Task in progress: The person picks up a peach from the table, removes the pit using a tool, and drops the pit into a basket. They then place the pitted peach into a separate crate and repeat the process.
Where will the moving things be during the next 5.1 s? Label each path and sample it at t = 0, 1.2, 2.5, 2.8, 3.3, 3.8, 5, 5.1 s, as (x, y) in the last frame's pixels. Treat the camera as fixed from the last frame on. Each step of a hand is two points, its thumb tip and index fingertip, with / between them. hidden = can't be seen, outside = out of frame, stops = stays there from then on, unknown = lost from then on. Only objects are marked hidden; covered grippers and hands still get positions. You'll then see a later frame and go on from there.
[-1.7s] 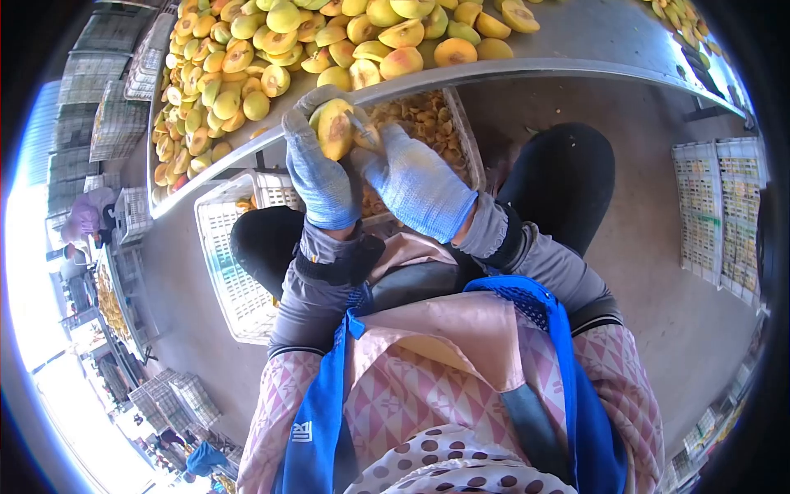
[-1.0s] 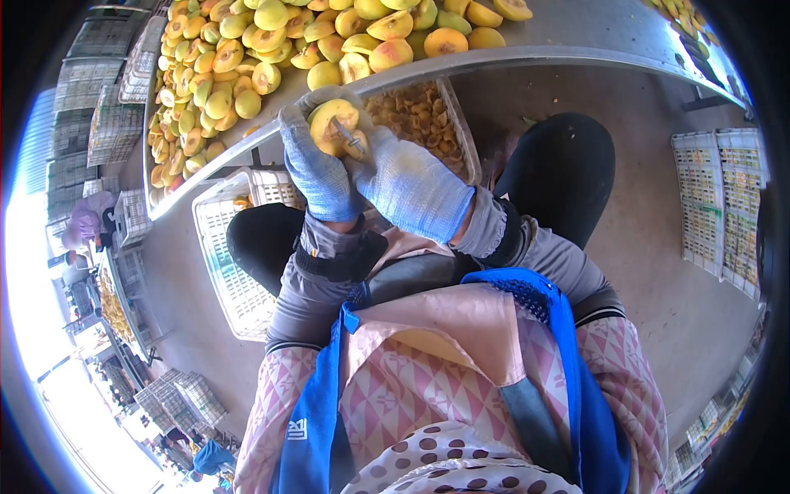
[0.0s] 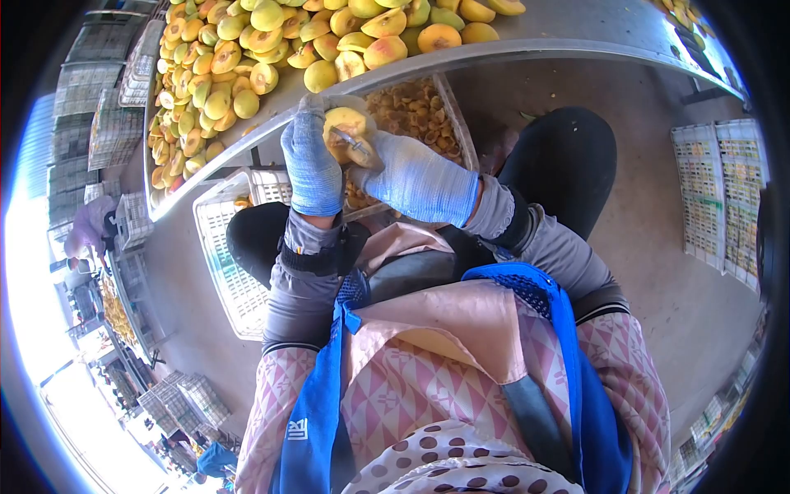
pitting tool with wooden handle: (358, 149) (358, 152) (352, 160) (347, 138) (342, 118) (348, 136) (347, 151) (348, 150)
orange-yellow peach half: hidden hidden (240, 93) (240, 103) (309, 116) (331, 127) (338, 132) (337, 133)
left hand: (320, 107)/(337, 103) (323, 105)/(347, 104) (254, 104)/(233, 86) (232, 101)/(238, 85) (259, 100)/(308, 78) (312, 107)/(325, 98) (300, 109)/(335, 117) (303, 108)/(336, 114)
right hand: (362, 180)/(354, 161) (350, 176)/(353, 157) (357, 174)/(371, 155) (344, 159)/(358, 140) (337, 143)/(356, 125) (352, 165)/(369, 141) (348, 192)/(352, 196) (349, 182)/(353, 194)

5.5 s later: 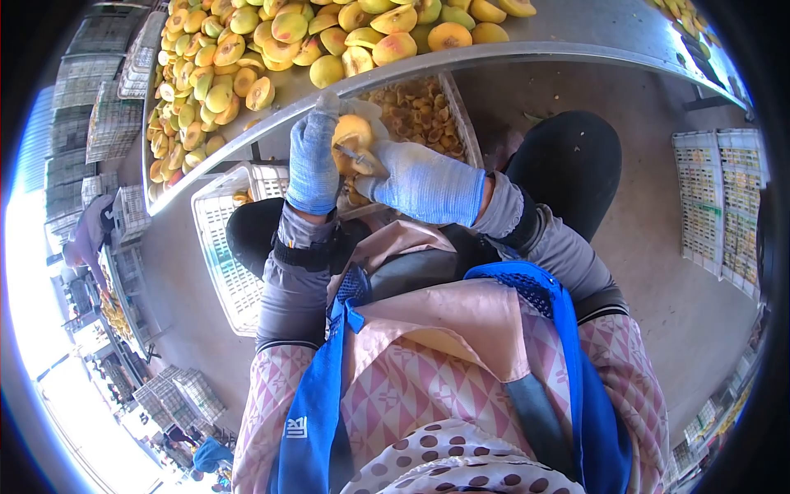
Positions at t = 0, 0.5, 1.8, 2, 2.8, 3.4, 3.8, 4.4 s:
pitting tool with wooden handle: (362, 162) (363, 159) (376, 148) (377, 169) (360, 81) (370, 124) (376, 118) (368, 129)
orange-yellow peach half: (351, 137) (358, 132) (238, 192) (219, 247) hidden hidden hidden hidden
orange-yellow peach half: (259, 94) (259, 94) (259, 94) (259, 94) (310, 96) (344, 112) (338, 111) (351, 114)
left hand: (350, 133)/(344, 107) (343, 109)/(358, 105) (230, 171)/(230, 159) (208, 201)/(204, 197) (311, 98)/(303, 72) (310, 104)/(340, 84) (301, 104)/(325, 82) (323, 112)/(339, 87)
right hand: (365, 183)/(366, 180) (368, 172)/(374, 196) (373, 166)/(386, 161) (379, 181)/(390, 169) (349, 106)/(361, 94) (367, 149)/(374, 124) (371, 137)/(387, 126) (370, 156)/(371, 146)

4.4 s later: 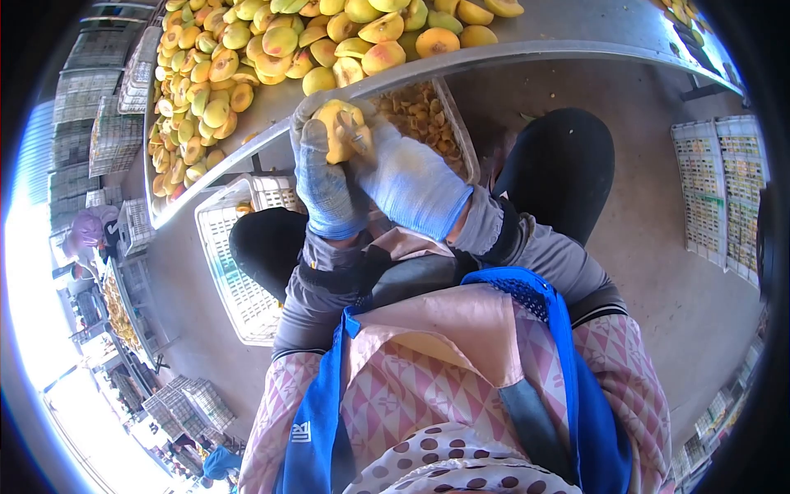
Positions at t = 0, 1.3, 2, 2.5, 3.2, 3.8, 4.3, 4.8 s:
pitting tool with wooden handle: (359, 140) (360, 153) (363, 156) (364, 159) (367, 166) (361, 169) stops
orange-yellow peach half: (338, 128) (345, 137) (350, 141) (354, 141) (354, 149) stops
left hand: (310, 128)/(326, 101) (322, 130)/(328, 110) (336, 125)/(353, 112) (351, 127)/(352, 117) (330, 120)/(364, 124) (316, 122)/(359, 122) (308, 122)/(359, 117) (319, 127)/(352, 123)
right hand: (362, 166)/(364, 156) (362, 181)/(372, 161) (381, 178)/(382, 161) (374, 185)/(375, 167) (382, 191)/(383, 171) (363, 196)/(362, 179) (358, 198)/(354, 187) (365, 199)/(363, 187)

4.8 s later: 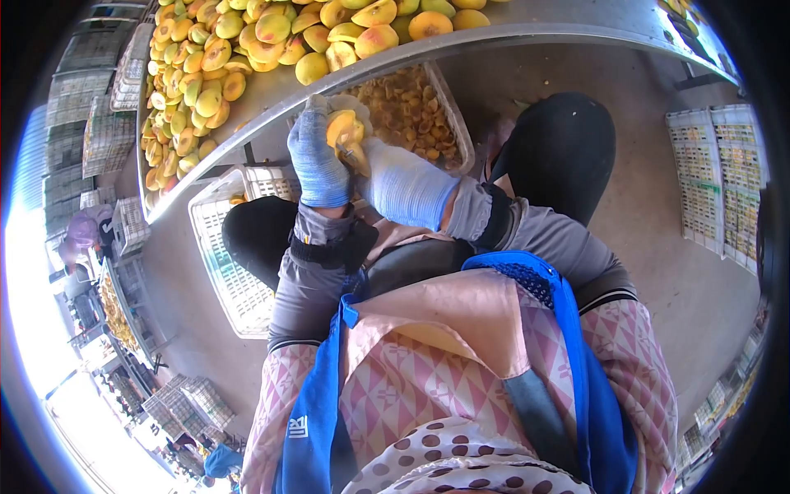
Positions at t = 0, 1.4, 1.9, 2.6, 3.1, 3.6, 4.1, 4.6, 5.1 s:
pitting tool with wooden handle: (353, 154) (354, 144) (356, 148) (358, 146) (359, 142) (361, 136) (351, 149) (361, 165) (386, 104)
orange-yellow peach half: (343, 131) (353, 116) (357, 119) (356, 117) (352, 121) (295, 133) hidden hidden hidden
peach pit with flesh: hidden hidden hidden hidden hidden (347, 117) (334, 132) hidden hidden
left hand: (312, 106)/(345, 103) (338, 106)/(346, 94) (337, 103)/(351, 95) (336, 106)/(346, 94) (340, 108)/(342, 95) (253, 123)/(291, 106) (162, 208)/(164, 195) (339, 125)/(326, 115) (381, 46)/(361, 34)
right hand: (359, 180)/(356, 168) (352, 175)/(360, 188) (359, 183)/(363, 195) (355, 179)/(363, 187) (350, 160)/(352, 149) (362, 160)/(374, 137) (353, 169)/(364, 147) (364, 184)/(376, 164) (380, 125)/(397, 102)

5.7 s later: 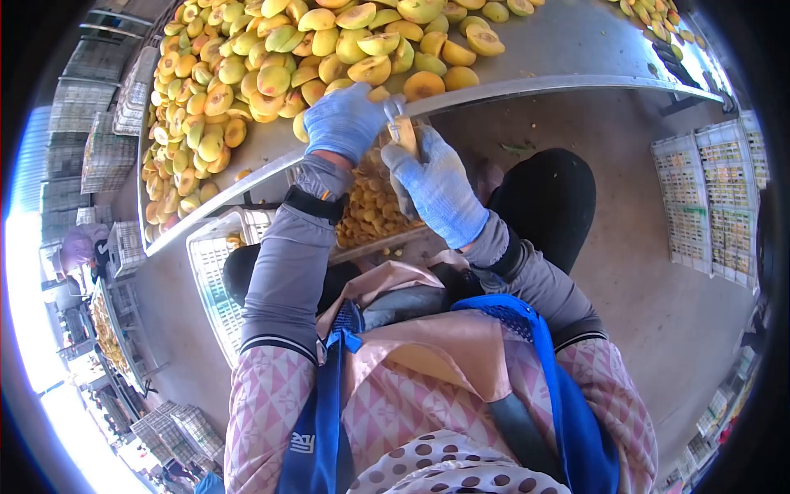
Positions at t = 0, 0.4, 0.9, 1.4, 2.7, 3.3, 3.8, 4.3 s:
pitting tool with wooden handle: (402, 131) (415, 130) (392, 140) (361, 156) (370, 147) (344, 174) (336, 182) (338, 194)
yellow peach half: hidden (353, 101) (314, 122) (157, 208) hidden hidden hidden hidden
yellow peach half: hidden hidden hidden hidden (285, 113) (308, 172) (321, 168) (325, 175)
left hand: (392, 101)/(368, 93) (367, 106)/(346, 93) (315, 148)/(309, 122) (152, 216)/(150, 207) (310, 124)/(291, 118) (273, 159)/(304, 140) (303, 171)/(312, 147) (289, 160)/(322, 152)
right hand: (386, 152)/(389, 151) (401, 151)/(403, 147) (381, 166)/(381, 165) (352, 172)/(360, 170) (363, 170)/(370, 149) (339, 196)/(350, 176) (330, 203)/(329, 195) (332, 222)/(333, 205)

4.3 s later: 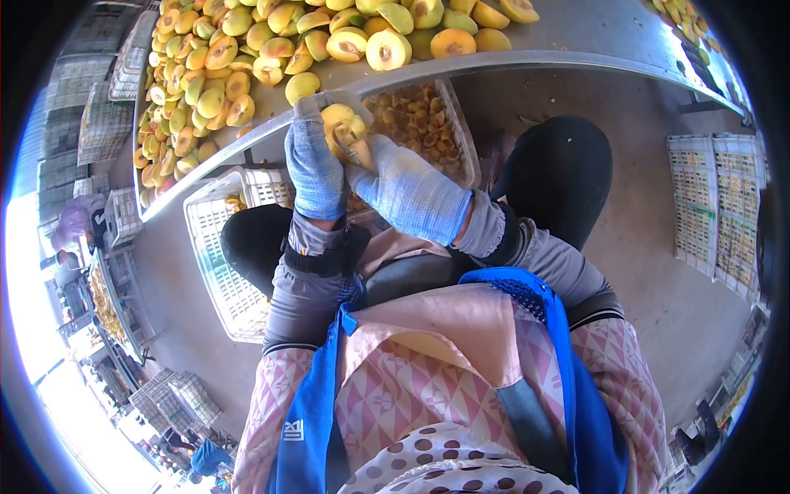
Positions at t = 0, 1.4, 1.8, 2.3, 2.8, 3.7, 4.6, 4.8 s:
pitting tool with wooden handle: (357, 149) (363, 138) (357, 151) (354, 160) (355, 168) (375, 167) (370, 110) (361, 111)
yellow peach half: (343, 127) (331, 133) (337, 137) (339, 144) (343, 140) (216, 194) hidden hidden
yellow-green peach half: (302, 88) (302, 88) (302, 88) (302, 88) (302, 88) (302, 88) (281, 85) (329, 105)
left hand: (303, 109)/(341, 102) (295, 113)/(327, 96) (293, 112)/(340, 108) (284, 108)/(337, 107) (296, 106)/(343, 111) (205, 173)/(205, 160) (257, 91)/(281, 68) (314, 118)/(332, 83)
right hand: (349, 181)/(350, 162) (358, 160)/(378, 135) (371, 167)/(374, 146) (365, 180)/(367, 151) (369, 188)/(368, 164) (384, 181)/(396, 166) (355, 136)/(371, 112) (340, 140)/(354, 108)

